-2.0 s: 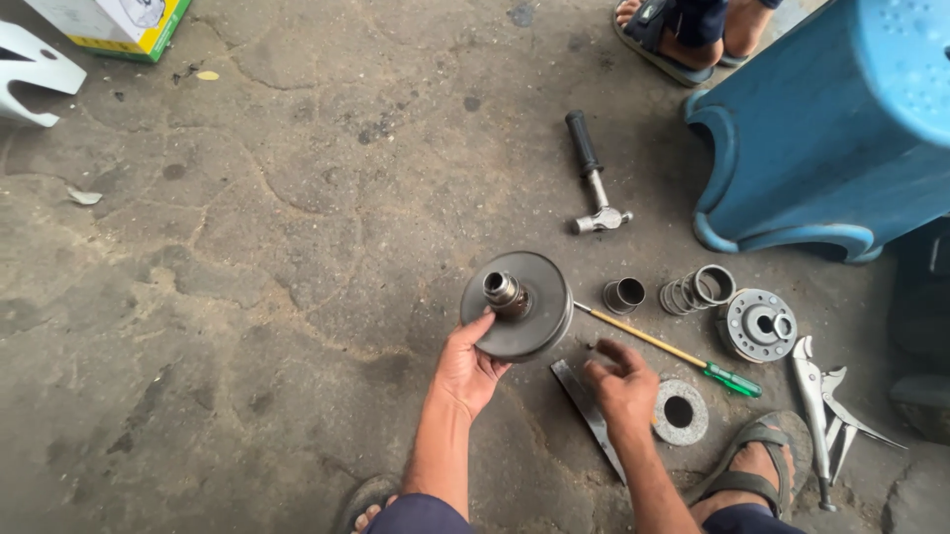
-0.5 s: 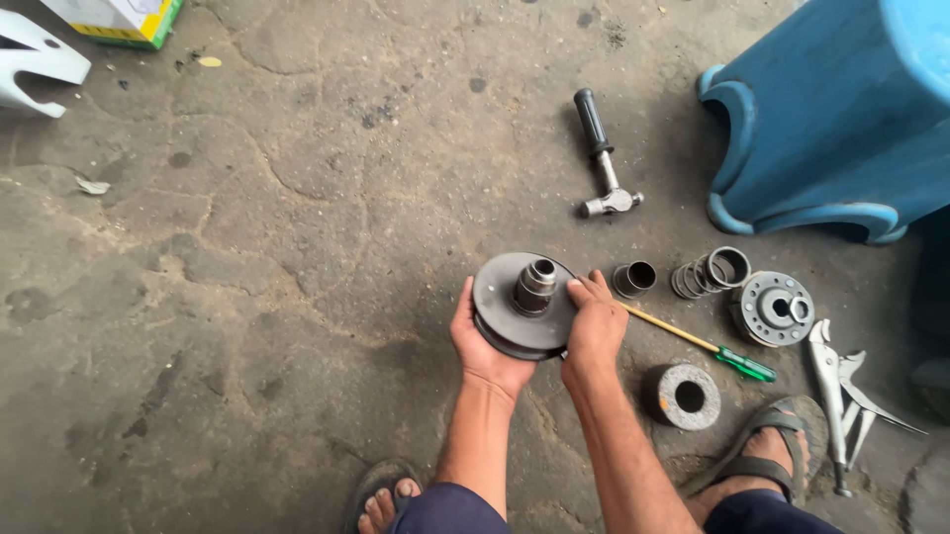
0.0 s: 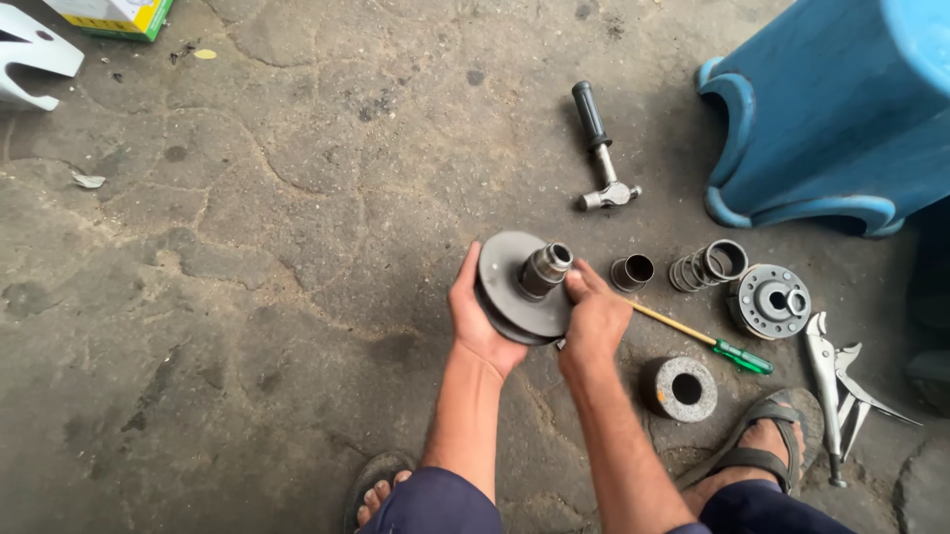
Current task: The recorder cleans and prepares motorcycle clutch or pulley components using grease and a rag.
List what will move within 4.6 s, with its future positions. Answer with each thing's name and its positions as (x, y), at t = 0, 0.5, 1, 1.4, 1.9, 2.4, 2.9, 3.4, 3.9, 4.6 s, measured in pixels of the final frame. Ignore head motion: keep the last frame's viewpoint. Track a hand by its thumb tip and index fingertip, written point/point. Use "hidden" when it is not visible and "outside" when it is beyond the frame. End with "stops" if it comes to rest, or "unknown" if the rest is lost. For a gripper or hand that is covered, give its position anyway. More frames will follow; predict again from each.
shiny pulley half with long shaft: (521, 295) (514, 293) (507, 270) (491, 303) (507, 297) (504, 298) (499, 297) (495, 297) (497, 301) (508, 325)
dark grey pulley half with short sleeve: (528, 283) (519, 278) (513, 282) (487, 311) (510, 285) (510, 284) (510, 287) (505, 285) (503, 287) (512, 314)
left hand: (469, 250)/(524, 241) (457, 263)/(510, 238) (451, 248)/(507, 194) (410, 278)/(455, 263) (446, 271)/(497, 245) (451, 267)/(498, 246) (457, 267)/(496, 252) (456, 267)/(488, 252) (447, 271)/(489, 253) (453, 274)/(514, 275)
right hand: (572, 277)/(572, 264) (578, 267)/(590, 255) (563, 321)/(584, 249) (496, 346)/(548, 266) (535, 299)/(587, 261) (537, 294)/(576, 277) (536, 299)/(571, 287) (536, 301)/(572, 295) (536, 309)/(562, 294) (521, 367)/(561, 271)

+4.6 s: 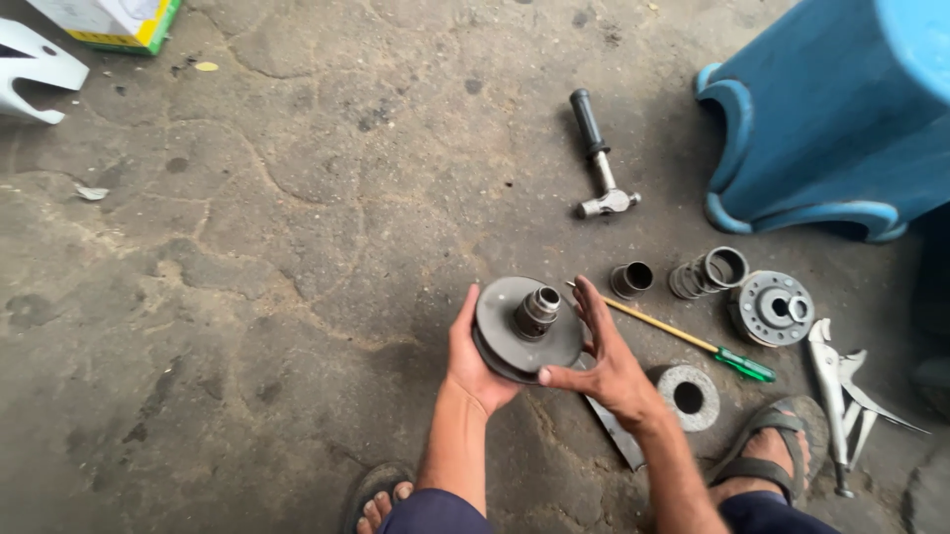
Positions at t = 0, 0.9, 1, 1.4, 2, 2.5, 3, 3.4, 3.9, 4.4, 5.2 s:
shiny pulley half with long shaft: (525, 334) (514, 306) (517, 312) (523, 313) (526, 321) (529, 320) (531, 327) (528, 332) (529, 335) (524, 325) (513, 323)
dark grey pulley half with short sleeve: (530, 323) (516, 310) (517, 315) (523, 317) (525, 324) (531, 318) stops
left hand: (470, 283)/(532, 283) (458, 288)/(497, 277) (461, 288)/(499, 278) (470, 288)/(508, 284) (475, 289)/(515, 286) (479, 283)/(518, 282) (488, 294)/(524, 291) (488, 286)/(521, 289) (488, 292)/(522, 292) (485, 279)/(516, 287) (498, 280)/(535, 285)
right hand: (540, 377)/(579, 279) (552, 316)/(582, 277) (549, 313)/(578, 271) (548, 319)/(581, 283) (553, 321)/(579, 300) (559, 316)/(591, 295) (564, 319)/(593, 304) (564, 317)/(591, 304) (567, 316)/(588, 308) (536, 338)/(561, 276) (540, 343)/(551, 302)

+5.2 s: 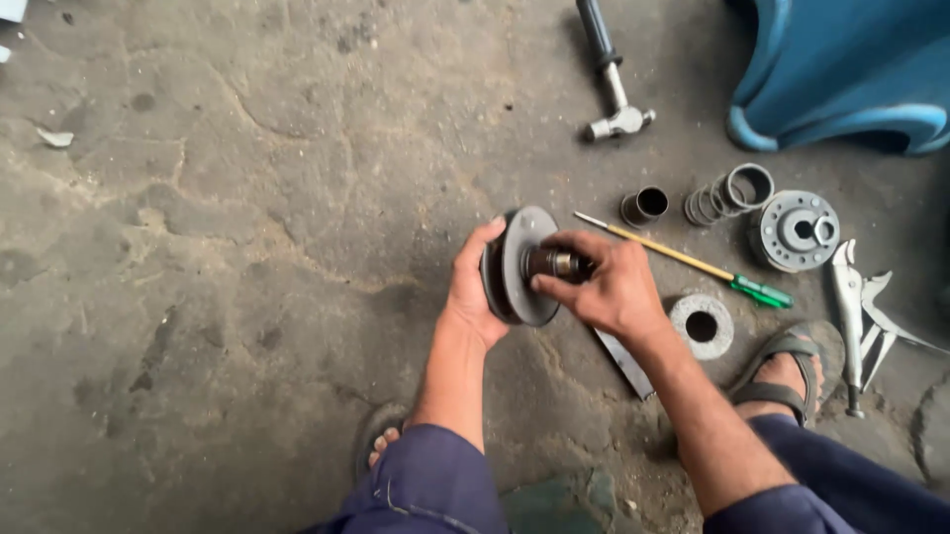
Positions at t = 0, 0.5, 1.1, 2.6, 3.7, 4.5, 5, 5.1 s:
shiny pulley half with long shaft: (511, 268) (508, 277) (506, 270) (513, 278) (523, 275) (535, 276) (462, 239) (454, 234)
dark grey pulley half with short sleeve: (534, 266) (530, 272) (507, 262) (519, 270) (539, 266) (538, 264) (464, 225) (456, 220)
left hand: (493, 223)/(533, 228) (487, 225)/(528, 228) (439, 247)/(506, 224) (460, 237)/(521, 230) (488, 230)/(536, 224) (473, 235)/(531, 220) (394, 216)/(446, 181) (390, 216)/(436, 179)
right hand: (539, 288)/(551, 245) (530, 291)/(544, 249) (537, 269)/(559, 214) (552, 262)/(575, 241) (510, 317)/(572, 210) (549, 274)/(596, 202) (646, 275)/(658, 263) (631, 267)/(640, 252)

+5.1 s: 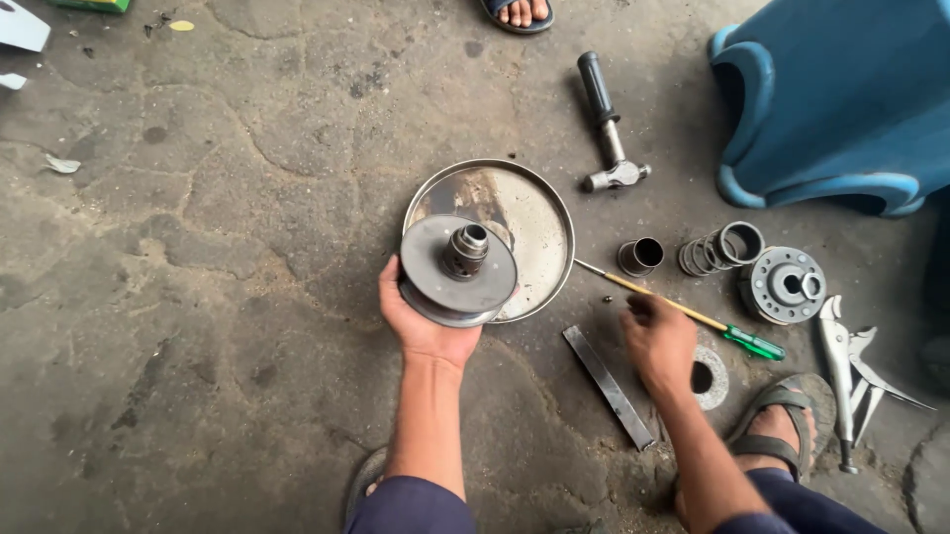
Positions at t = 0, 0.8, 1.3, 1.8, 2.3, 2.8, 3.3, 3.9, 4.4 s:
shiny pulley half with long shaft: (456, 276) (453, 263) (458, 267) (462, 267) (468, 286) (466, 303) (480, 308) (487, 319) (482, 320)
dark grey pulley half with short sleeve: (459, 263) (458, 251) (464, 258) (463, 267) (467, 272) (463, 289) (482, 297) (488, 308) (483, 306)
round metal tray: (490, 239) (490, 236) (490, 305) stops
left hand: (395, 257)/(441, 222) (395, 245)/(434, 217) (400, 248)/(442, 230) (404, 253)/(443, 243) (422, 261)/(449, 264) (417, 284)/(452, 276) (437, 285)/(468, 288) (446, 289)/(482, 293) (440, 287)/(472, 289)
right hand: (624, 312)/(633, 297) (566, 271)/(579, 224) (556, 183)/(562, 166) (519, 161)/(512, 157) (525, 258)/(516, 246) (534, 280)/(543, 243) (511, 297)/(533, 258) (515, 304)/(535, 271) (522, 305)/(546, 274)

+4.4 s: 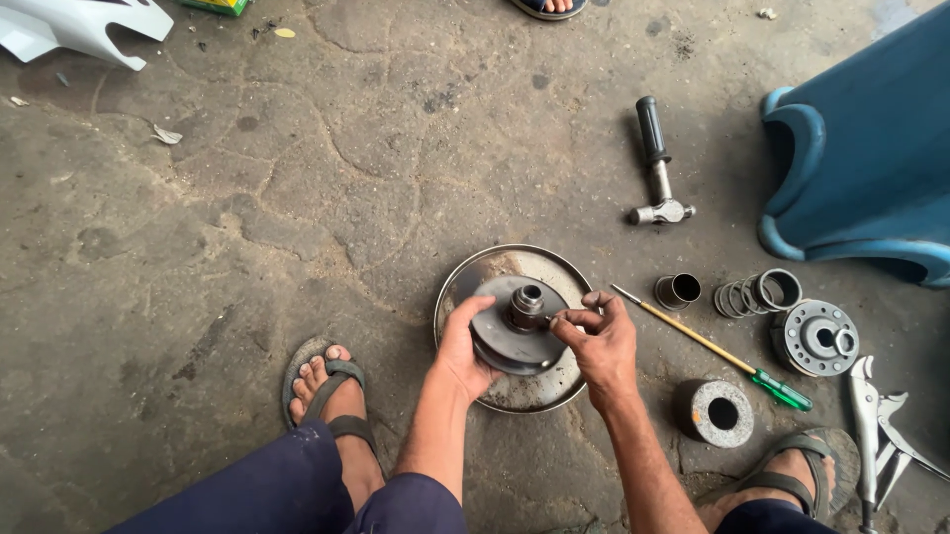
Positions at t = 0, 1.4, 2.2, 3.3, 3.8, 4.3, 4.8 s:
shiny pulley half with long shaft: (518, 331) (500, 304) (495, 303) (489, 273) (462, 255) (442, 270) (428, 261)
dark grey pulley half with short sleeve: (521, 319) (516, 307) (532, 324) (589, 311) (606, 312) (497, 302) (465, 320)
left hand: (487, 295)/(511, 303) (515, 274)/(523, 256) (507, 266)/(525, 276) (455, 250)/(480, 259) (444, 241)/(464, 247) (414, 248)/(429, 256) (404, 242)/(419, 249)
right hand: (557, 322)/(582, 298) (507, 335)/(544, 254) (518, 376)/(554, 261) (653, 295)/(585, 278) (669, 303)/(612, 273) (507, 362)/(499, 262) (468, 347)/(497, 280)

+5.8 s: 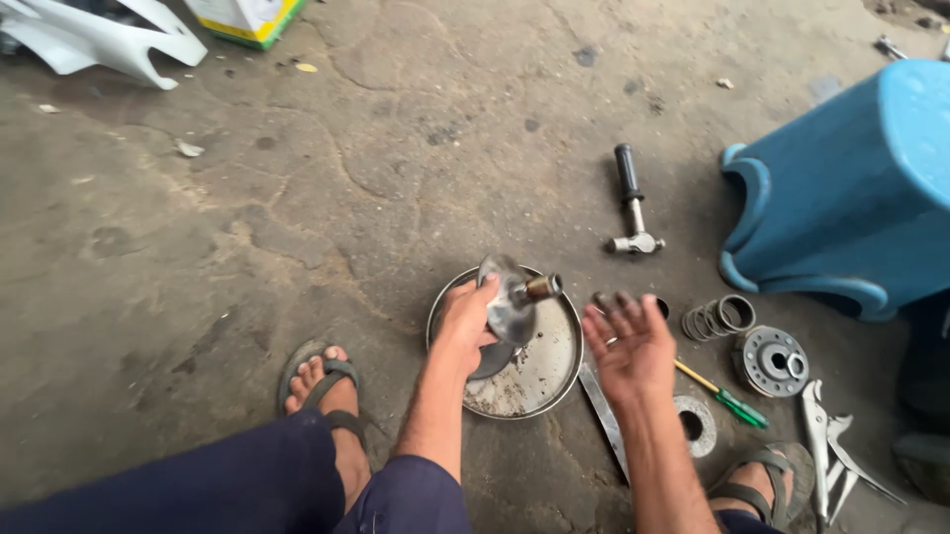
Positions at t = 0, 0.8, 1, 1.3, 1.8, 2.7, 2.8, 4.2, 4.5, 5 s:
shiny pulley half with long shaft: (512, 298) (492, 289) (487, 291) (491, 299) (492, 303) (493, 302) (493, 296) (494, 287) (494, 299) (513, 305)
yellowish plastic bottle: hidden hidden hidden hidden hidden (613, 234) (614, 235) (603, 320) (604, 327) (603, 328)
left hand: (492, 275)/(506, 283) (465, 260)/(497, 258) (461, 268)/(490, 268) (471, 277)/(494, 281) (465, 281)/(490, 283) (458, 281)/(487, 278) (446, 284)/(484, 274) (496, 280)/(503, 283) (489, 283)/(498, 289) (500, 310)/(479, 296)
right hand: (642, 294)/(609, 294) (652, 274)/(603, 273) (651, 273)/(598, 271) (654, 267)/(601, 263) (664, 244)/(609, 242) (573, 258)/(637, 210) (578, 251)/(635, 217) (626, 343)/(583, 286) (607, 327)/(593, 285) (614, 330)/(590, 284)

